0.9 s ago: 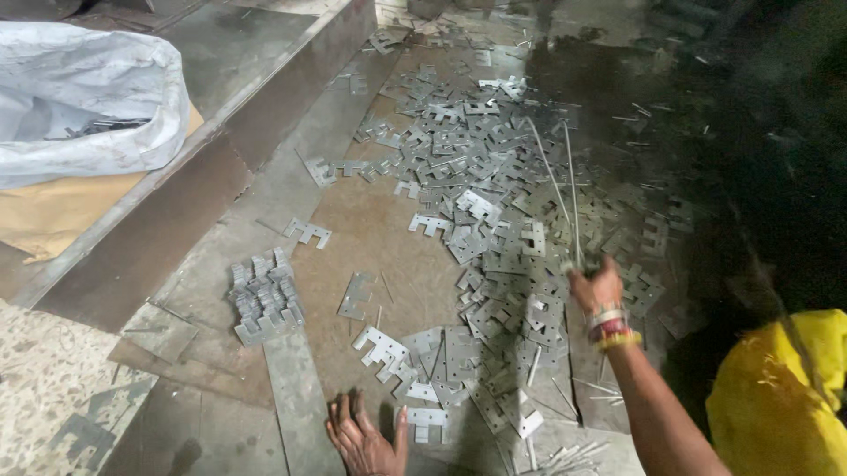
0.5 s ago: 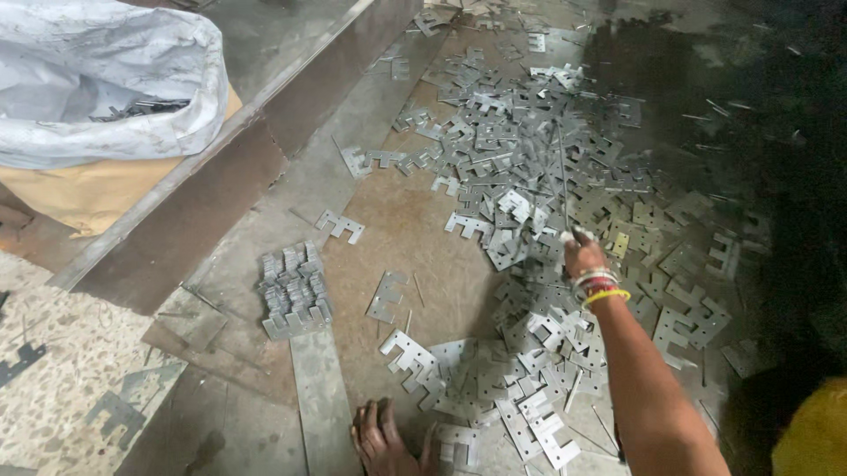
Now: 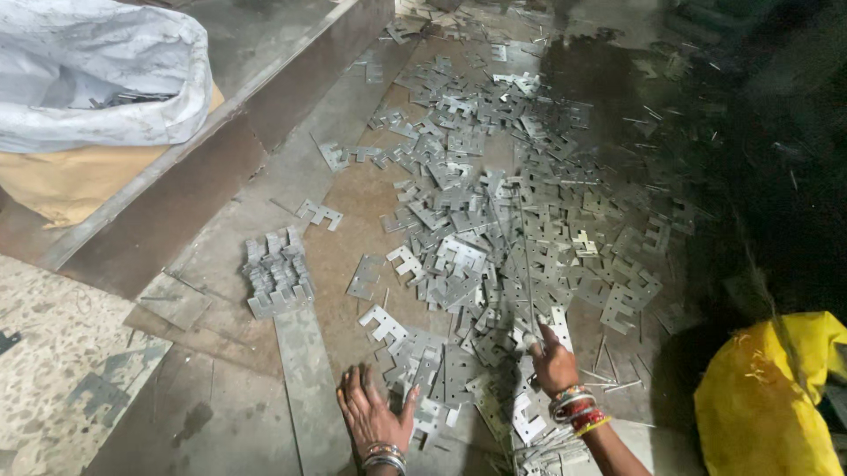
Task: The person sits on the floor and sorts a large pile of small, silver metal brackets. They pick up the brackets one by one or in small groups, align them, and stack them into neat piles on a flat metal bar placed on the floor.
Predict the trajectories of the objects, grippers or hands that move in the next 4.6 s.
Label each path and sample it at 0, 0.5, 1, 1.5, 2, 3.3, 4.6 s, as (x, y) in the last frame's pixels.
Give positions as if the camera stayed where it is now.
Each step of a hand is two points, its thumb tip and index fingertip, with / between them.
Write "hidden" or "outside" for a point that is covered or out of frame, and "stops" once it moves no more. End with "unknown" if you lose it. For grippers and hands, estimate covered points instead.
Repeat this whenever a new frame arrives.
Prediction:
bent metal wire rake: (520, 271) (529, 322) (660, 232) (575, 359) (679, 400) (662, 459) (638, 381)
heap of silver metal brackets: (474, 258) (475, 296) (468, 287) (500, 310) (492, 368) stops
left hand: (416, 389)/(362, 365) (444, 396)/(388, 367) (459, 394)/(412, 367) (461, 406)/(414, 373) (455, 423)/(412, 392) outside (436, 398)/(437, 395)
right hand: (533, 344)/(542, 321) (544, 397)/(556, 369) (632, 271)/(653, 271) (578, 448)/(599, 419) outside/(663, 459) outside (525, 403)/(521, 384)

